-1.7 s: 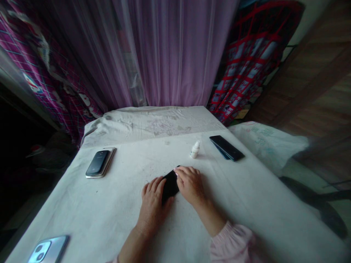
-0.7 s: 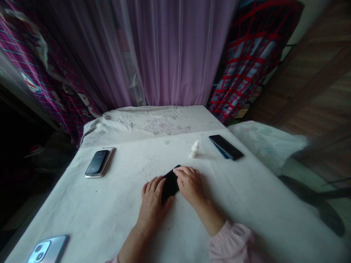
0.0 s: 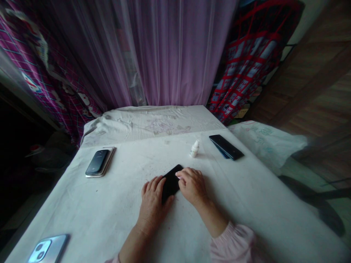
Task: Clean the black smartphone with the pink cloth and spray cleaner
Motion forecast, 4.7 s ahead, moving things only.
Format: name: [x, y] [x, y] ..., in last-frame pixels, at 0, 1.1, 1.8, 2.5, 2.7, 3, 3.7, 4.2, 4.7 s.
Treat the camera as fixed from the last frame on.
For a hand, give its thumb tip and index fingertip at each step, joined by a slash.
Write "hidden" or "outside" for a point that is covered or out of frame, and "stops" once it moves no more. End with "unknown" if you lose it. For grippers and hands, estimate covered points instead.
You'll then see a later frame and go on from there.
pink cloth: [178, 176] [176, 174] [178, 176] [178, 170] [177, 170] [170, 175] [178, 169] [168, 178] [178, 169]
left hand: [168, 194]/[166, 179] [169, 194]/[166, 179] [169, 193]/[166, 179] [160, 201]/[157, 183] [161, 200]/[159, 182] [162, 200]/[160, 182] stops
right hand: [184, 178]/[176, 176] [183, 177]/[175, 175] [182, 178]/[175, 176] [183, 173]/[176, 169] [182, 174]/[175, 170] [176, 179]/[168, 176] [183, 172]/[176, 168] [172, 180]/[165, 180] [183, 172]/[176, 169]

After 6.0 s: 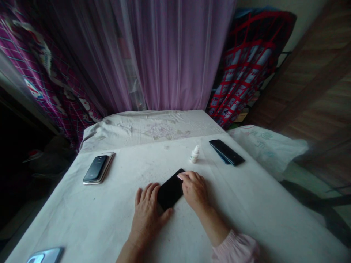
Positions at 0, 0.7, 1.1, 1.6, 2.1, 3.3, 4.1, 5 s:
pink cloth: [180, 177] [179, 176] [179, 177] [182, 175] [172, 183] [183, 174] [182, 177] [175, 181]
left hand: [167, 206]/[161, 187] [169, 208]/[160, 188] [166, 207]/[160, 187] [167, 205]/[161, 186] [170, 204]/[162, 184] [171, 203]/[166, 181] stops
right hand: [186, 181]/[177, 176] [185, 181]/[176, 175] [184, 181]/[176, 176] [186, 179]/[179, 173] [177, 186]/[169, 183] [189, 176]/[180, 173] [187, 179]/[179, 177] [180, 184]/[172, 183]

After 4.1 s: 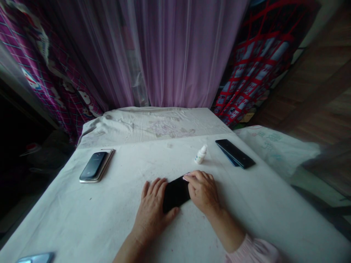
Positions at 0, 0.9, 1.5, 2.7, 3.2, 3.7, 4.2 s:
pink cloth: [186, 178] [179, 183] [182, 186] [185, 190] [189, 189] [181, 197] [190, 192]
right hand: [191, 181]/[182, 178] [184, 186]/[175, 184] [188, 189]/[179, 185] [192, 193]/[181, 190] [197, 191]/[186, 189] [189, 201]/[177, 200] [197, 195]/[187, 196]

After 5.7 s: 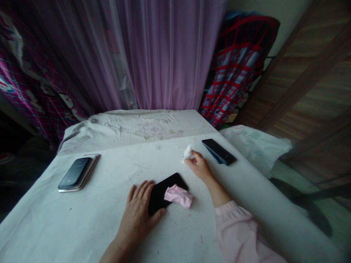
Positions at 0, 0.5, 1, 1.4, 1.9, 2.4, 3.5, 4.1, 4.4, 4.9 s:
black smartphone: [164, 193] [163, 193] [163, 193] [163, 193] [163, 193] [164, 193] [164, 192] [167, 195] [167, 199] [165, 199]
pink cloth: [179, 196] [179, 196] [179, 196] [179, 196] [179, 196] [179, 196] [165, 199] [175, 181] [178, 202] [173, 177]
left hand: [161, 207]/[156, 185] [161, 208]/[156, 185] [161, 208]/[157, 184] [162, 208]/[156, 185] [162, 208]/[156, 185] [162, 208]/[156, 185] [163, 207]/[156, 185] [160, 208]/[157, 185] [150, 193]/[149, 183] [171, 216]/[157, 189]
right hand: [185, 160]/[186, 152] [184, 154]/[184, 157] [181, 155]/[181, 157] [180, 155]/[181, 157] [182, 158]/[186, 155] [188, 165]/[191, 161] [167, 197]/[163, 198] [178, 177]/[174, 179] [180, 201]/[176, 204] [178, 175]/[171, 175]

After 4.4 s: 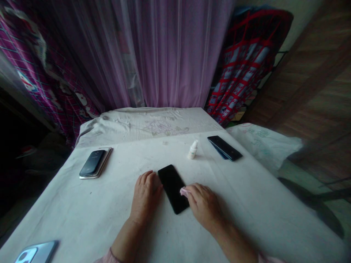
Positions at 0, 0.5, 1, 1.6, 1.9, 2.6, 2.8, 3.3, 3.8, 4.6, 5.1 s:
pink cloth: [184, 191] [180, 169] [180, 172] [181, 174] [173, 178] [180, 174] [171, 180] [180, 178] [189, 179] [192, 185] [180, 193]
left hand: [159, 183]/[157, 174] [177, 204]/[165, 180] [172, 203]/[165, 182] [176, 205]/[166, 182] [176, 205]/[167, 180] [173, 202]/[166, 180] stops
right hand: [187, 190]/[182, 193] [184, 167]/[178, 167] [181, 171]/[177, 172] [181, 172]/[179, 173] [175, 177]/[173, 178] [181, 173]/[178, 175] [174, 179]/[171, 181] [182, 178]/[179, 180] [192, 179]/[187, 179] [195, 185]/[189, 186] [183, 193]/[178, 195]

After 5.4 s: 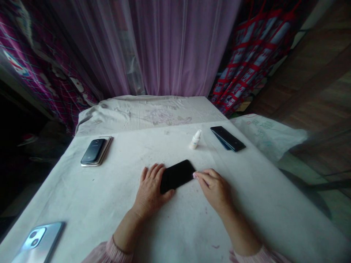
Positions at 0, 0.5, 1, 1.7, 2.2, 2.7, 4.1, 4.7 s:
black smartphone: [176, 176] [176, 175] [176, 175] [176, 174] [175, 174] [175, 174] [173, 162] [172, 166]
pink cloth: [195, 175] [186, 159] [196, 172] [191, 165] [188, 175] [190, 174] [184, 155] [175, 164]
left hand: [171, 189]/[168, 169] [173, 188]/[168, 168] [172, 187]/[167, 168] [173, 187]/[167, 168] [173, 186]/[168, 167] [172, 186]/[168, 167] [163, 175]/[166, 168] [164, 177]/[167, 170]
right hand: [198, 175]/[193, 175] [187, 158]/[184, 159] [197, 172]/[194, 172] [192, 166]/[189, 165] [189, 176]/[183, 176] [191, 175]/[187, 176] [187, 157]/[181, 154] [179, 164]/[172, 162]

